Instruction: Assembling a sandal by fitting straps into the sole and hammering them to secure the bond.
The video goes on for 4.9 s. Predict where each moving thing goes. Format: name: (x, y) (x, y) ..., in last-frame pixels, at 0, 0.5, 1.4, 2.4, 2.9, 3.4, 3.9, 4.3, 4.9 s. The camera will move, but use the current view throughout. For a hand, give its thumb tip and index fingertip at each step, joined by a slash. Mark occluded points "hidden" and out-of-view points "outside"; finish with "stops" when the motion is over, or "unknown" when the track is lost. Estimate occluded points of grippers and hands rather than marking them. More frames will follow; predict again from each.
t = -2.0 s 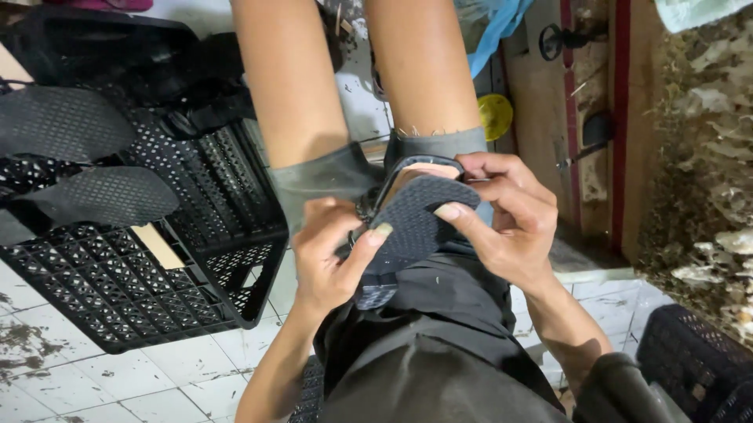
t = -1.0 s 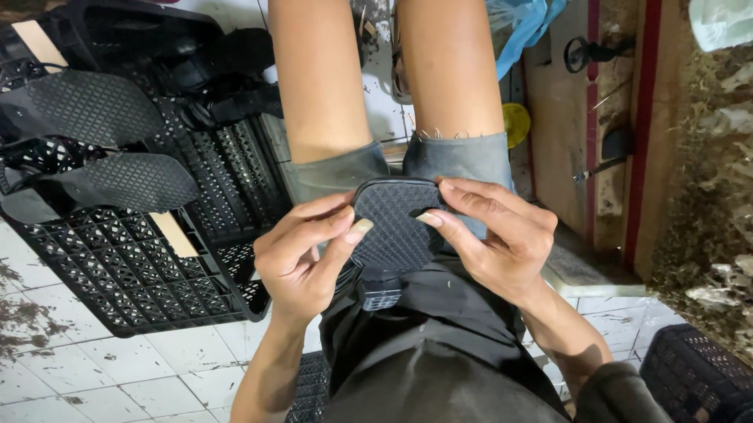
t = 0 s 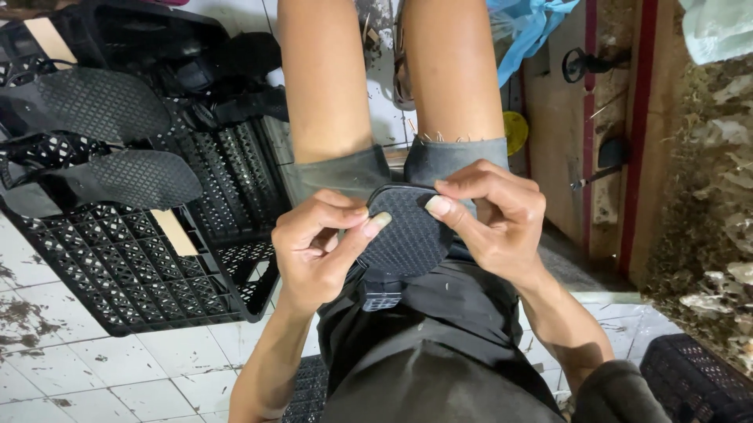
black strappy heeled sandal: (401, 243) (403, 247) (387, 226) (386, 164) (400, 157) (407, 155) (419, 157) (421, 159) (436, 164)
left hand: (374, 226)/(367, 218) (398, 230)/(390, 221) (359, 217)/(351, 206) (368, 187)/(343, 167) (404, 179)/(379, 166) (407, 173)/(392, 149) (418, 171)/(413, 155) (412, 172)/(410, 168) (439, 183)/(431, 165)
right hand: (431, 196)/(433, 187) (408, 196)/(410, 185) (408, 192)/(409, 183) (401, 181)/(411, 165) (411, 162)/(410, 164) (422, 160)/(420, 160) (434, 164)/(433, 164) (428, 163)/(438, 159) (443, 149)/(447, 122)

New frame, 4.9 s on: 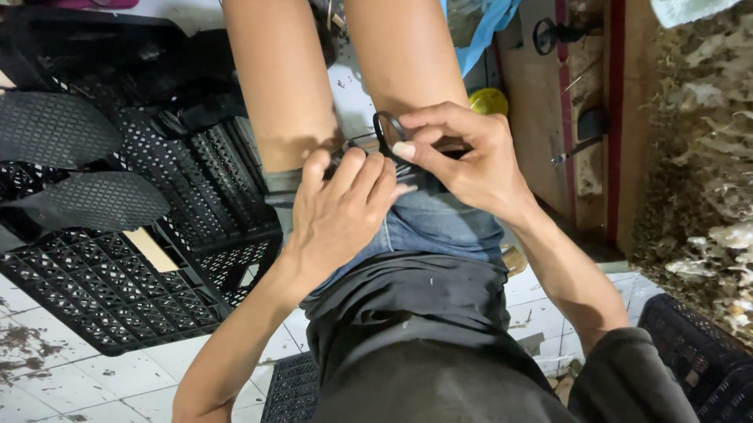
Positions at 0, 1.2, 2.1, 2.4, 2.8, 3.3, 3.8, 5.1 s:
black strappy heeled sandal: (394, 165) (407, 166) (396, 168) (393, 166) (393, 168) (455, 120) (462, 127) (378, 150)
left hand: (398, 184)/(390, 165) (400, 182)/(409, 173) (398, 192)/(405, 184) (394, 191)/(405, 181) (391, 189)/(400, 180) (464, 278)/(395, 203) (453, 255)/(398, 216) (379, 229)/(375, 253)
right hand: (400, 147)/(400, 118) (456, 204)/(460, 155) (440, 202)/(438, 167) (433, 200)/(428, 169) (427, 201)/(421, 174) (474, 215)/(468, 160) (465, 229)/(460, 172) (445, 226)/(440, 212)

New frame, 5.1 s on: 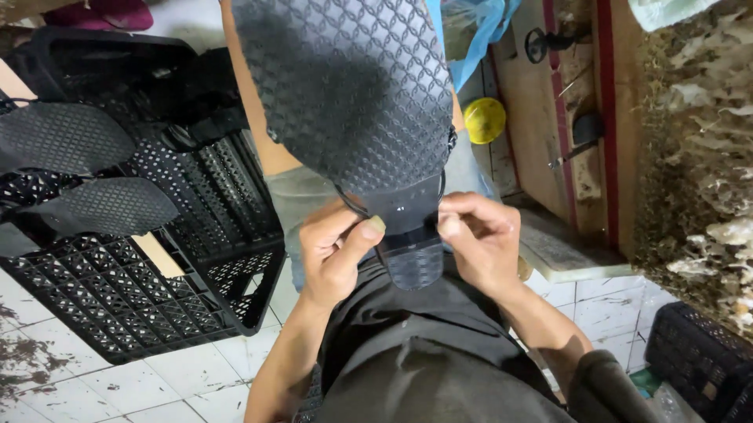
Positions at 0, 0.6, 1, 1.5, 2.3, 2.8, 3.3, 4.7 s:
black strappy heeled sandal: (376, 147) (372, 158) (374, 175) (384, 185) (394, 201) (355, 199) (343, 165) (366, 166)
left hand: (378, 219)/(375, 244) (372, 200)/(353, 201) (376, 219)/(372, 230) (382, 209)/(380, 212) (396, 227)/(385, 220) (315, 210)/(315, 117) (331, 147)/(328, 84) (368, 170)/(345, 89)
right hand: (443, 221)/(438, 207) (423, 210)/(422, 225) (391, 236)/(420, 212) (411, 212)/(428, 228) (400, 210)/(419, 157) (368, 169)/(367, 152) outside (406, 154)/(406, 132)

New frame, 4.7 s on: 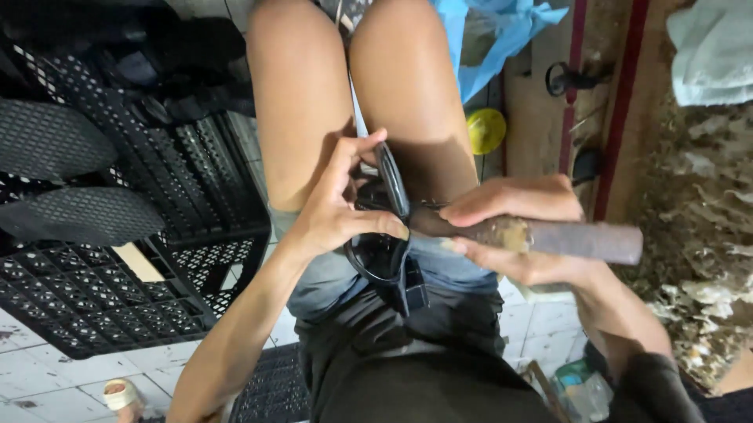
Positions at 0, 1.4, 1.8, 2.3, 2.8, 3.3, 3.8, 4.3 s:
black strappy heeled sandal: (394, 223) (410, 249) (416, 305) (403, 372) (410, 385) (434, 396) (450, 406) (416, 246)
rusty cobbler's hammer: (518, 235) (570, 274) (603, 374) outside outside (607, 415) (618, 400) (510, 364)
left hand: (397, 230)/(378, 133) (427, 263)/(395, 164) (434, 319)/(412, 241) (430, 407)/(414, 335) outside/(423, 361) outside/(430, 373) (451, 422)/(460, 384) (422, 321)/(369, 273)
right hand: (452, 239)/(456, 219) (501, 284)/(505, 258) (512, 372)/(529, 338) outside outside/(505, 409) outside/(519, 411) outside/(538, 393) (457, 342)/(483, 326)

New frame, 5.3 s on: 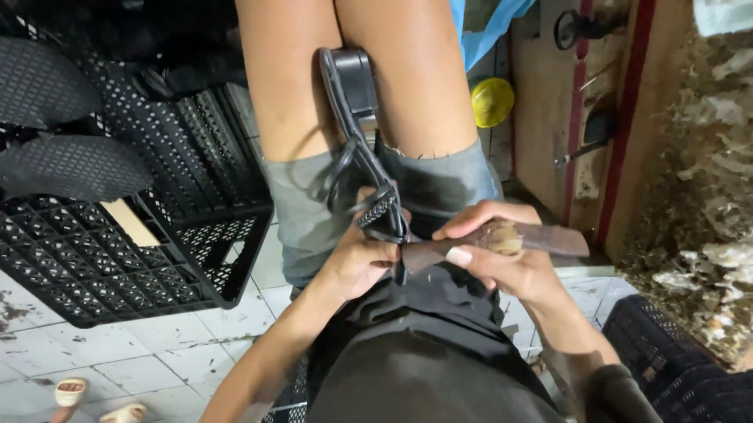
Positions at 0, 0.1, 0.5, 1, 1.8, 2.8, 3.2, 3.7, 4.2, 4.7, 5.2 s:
black strappy heeled sandal: (367, 165) (369, 162) (367, 174) (367, 170) (361, 161) (388, 178) (383, 182) (379, 177) (382, 176) (379, 171) (384, 175)
rusty cobbler's hammer: (500, 239) (505, 249) (522, 260) (485, 248) (474, 199) (474, 259) (481, 261) (483, 217) (502, 200) (488, 185) (490, 190)
left hand: (405, 252)/(392, 196) (411, 260)/(389, 199) (395, 256)/(398, 196) (395, 252)/(393, 192) (386, 236)/(398, 175) (295, 194)/(364, 163) (388, 237)/(368, 132) (389, 236)/(378, 132) (385, 227)/(378, 133) (384, 236)/(373, 124) (394, 234)/(381, 134)
right hand: (453, 257)/(452, 235) (455, 266)/(454, 242) (474, 270)/(473, 242) (434, 260)/(434, 235) (428, 217)/(427, 198) (430, 261)/(443, 235) (436, 273)/(445, 241) (435, 230)/(440, 212) (452, 219)/(455, 193) (439, 211)/(439, 187) (445, 214)/(448, 198)

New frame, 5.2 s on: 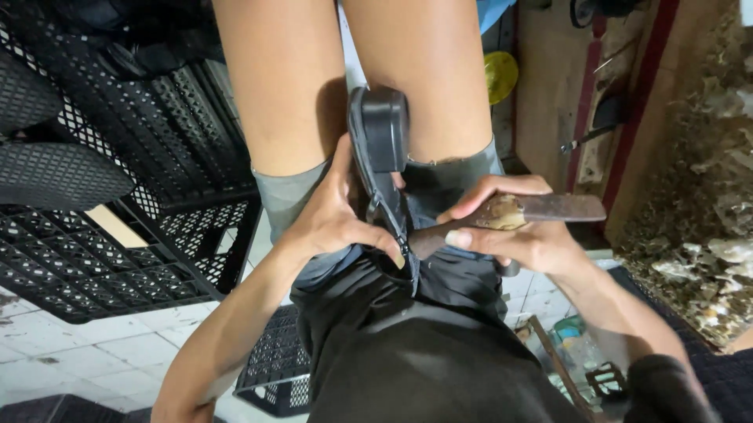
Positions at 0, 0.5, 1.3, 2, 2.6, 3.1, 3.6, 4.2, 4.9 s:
black strappy heeled sandal: (385, 190) (385, 184) (383, 177) (390, 185) (392, 174) (395, 165) (394, 171) (379, 150) (367, 172)
rusty cobbler's hammer: (502, 213) (511, 219) (506, 211) (518, 212) (511, 181) (504, 179) (523, 195) (507, 185) (676, 170)
left hand: (397, 256)/(380, 143) (402, 256)/(378, 138) (396, 232)/(381, 129) (397, 216)/(351, 76) (378, 214)/(365, 74) (384, 202)/(374, 89) (384, 211)/(366, 78) (349, 107)/(363, 73) (375, 208)/(363, 103)
right hand: (454, 238)/(457, 220) (452, 253)/(448, 226) (448, 228)/(451, 209) (467, 224)/(464, 200) (453, 204)/(452, 173) (439, 204)/(440, 176) (459, 216)/(464, 183) (441, 173)/(458, 144) (498, 213)/(497, 175)

